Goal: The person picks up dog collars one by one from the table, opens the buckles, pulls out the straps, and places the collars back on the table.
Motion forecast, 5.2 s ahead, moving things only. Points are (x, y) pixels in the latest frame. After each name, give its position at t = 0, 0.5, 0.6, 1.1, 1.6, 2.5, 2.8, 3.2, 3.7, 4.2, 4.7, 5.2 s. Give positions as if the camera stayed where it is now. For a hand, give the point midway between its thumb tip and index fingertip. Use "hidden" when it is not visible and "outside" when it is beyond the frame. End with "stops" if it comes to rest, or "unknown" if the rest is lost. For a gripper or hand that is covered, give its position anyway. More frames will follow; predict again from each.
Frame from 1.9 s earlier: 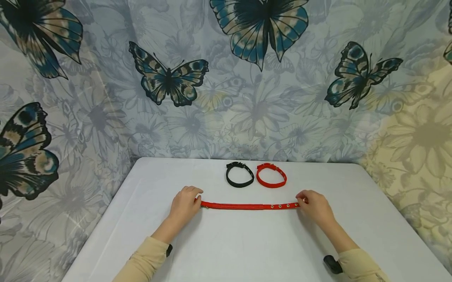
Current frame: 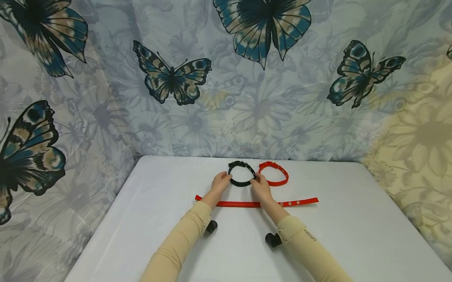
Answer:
black dog collar: (242, 174) (240, 176) (240, 176) (239, 179) (240, 183) (244, 204) (244, 213) (245, 215) stops
left hand: (234, 174) (235, 175) (235, 175) (235, 181) (234, 186) (235, 212) (235, 219) stops
right hand: (260, 177) (259, 177) (259, 177) (258, 185) (258, 189) (263, 212) (264, 221) (264, 224) (265, 225) (265, 224) stops

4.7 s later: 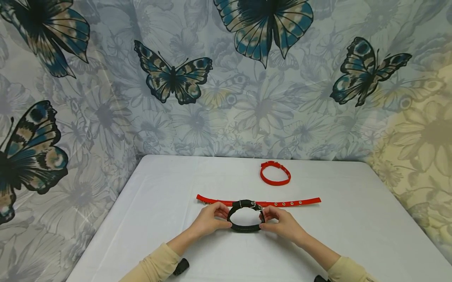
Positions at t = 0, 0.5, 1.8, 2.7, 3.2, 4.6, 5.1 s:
left hand: (237, 220) (237, 220) (238, 213) (239, 213) (244, 210) (250, 211) (250, 212)
right hand: (266, 223) (266, 220) (265, 215) (261, 211) (260, 211) (256, 211) (253, 211)

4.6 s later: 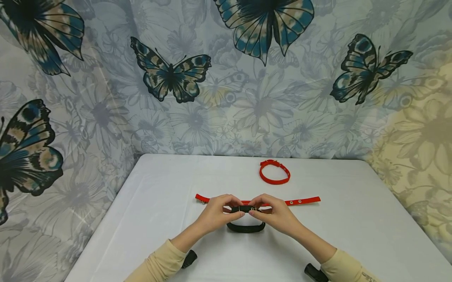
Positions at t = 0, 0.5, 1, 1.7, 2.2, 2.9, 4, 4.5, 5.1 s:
black dog collar: (246, 219) (246, 220) (245, 220) (246, 219) (246, 220) (245, 219) (245, 226) (244, 226) (240, 227)
right hand: (256, 211) (252, 211) (254, 211) (254, 208) (252, 210) (254, 200) (256, 194) (255, 193) (253, 195)

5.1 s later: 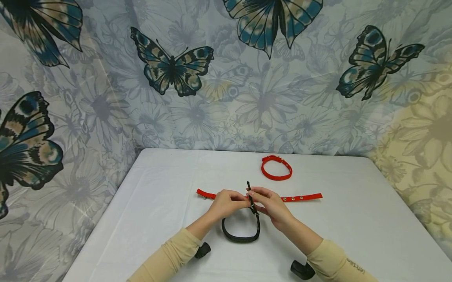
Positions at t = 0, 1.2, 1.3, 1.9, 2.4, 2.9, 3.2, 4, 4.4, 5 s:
black dog collar: (242, 223) (241, 223) (241, 223) (241, 221) (244, 221) (248, 223) (248, 222) (250, 224) stops
left hand: (256, 204) (254, 203) (252, 202) (249, 200) (245, 201) (245, 206) (241, 204) (243, 207) stops
right hand: (255, 192) (256, 194) (257, 197) (258, 210) (257, 206) (258, 204) (261, 205) (257, 204) (260, 204) (256, 204)

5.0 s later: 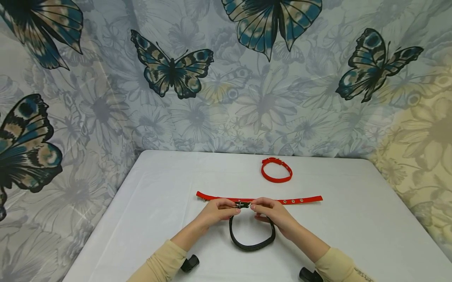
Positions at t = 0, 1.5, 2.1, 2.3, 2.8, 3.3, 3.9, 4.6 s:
black dog collar: (251, 227) (253, 229) (255, 237) (256, 232) (259, 222) stops
left hand: (244, 209) (241, 210) (233, 207) (230, 206) (223, 207) (216, 213) (212, 218) (210, 218)
right hand: (256, 207) (263, 207) (288, 199) (298, 198) (309, 202) (313, 206) (317, 217) (321, 225)

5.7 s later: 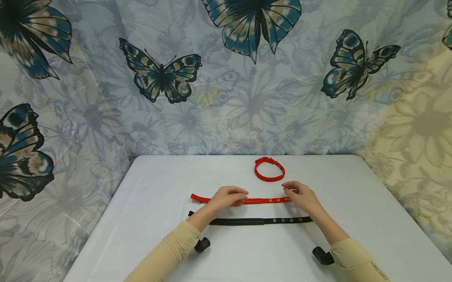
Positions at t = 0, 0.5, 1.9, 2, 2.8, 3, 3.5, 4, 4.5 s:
red dog collar: (270, 169) (270, 169) (257, 171) (254, 172) (238, 200) (238, 205) (238, 222) (239, 228) (238, 228)
left hand: (253, 195) (260, 176) (250, 172) (247, 174) (228, 205) (227, 211) (226, 227) (227, 233) (227, 233)
right hand: (290, 188) (294, 174) (277, 175) (274, 177) (258, 205) (257, 212) (257, 229) (258, 236) (260, 235)

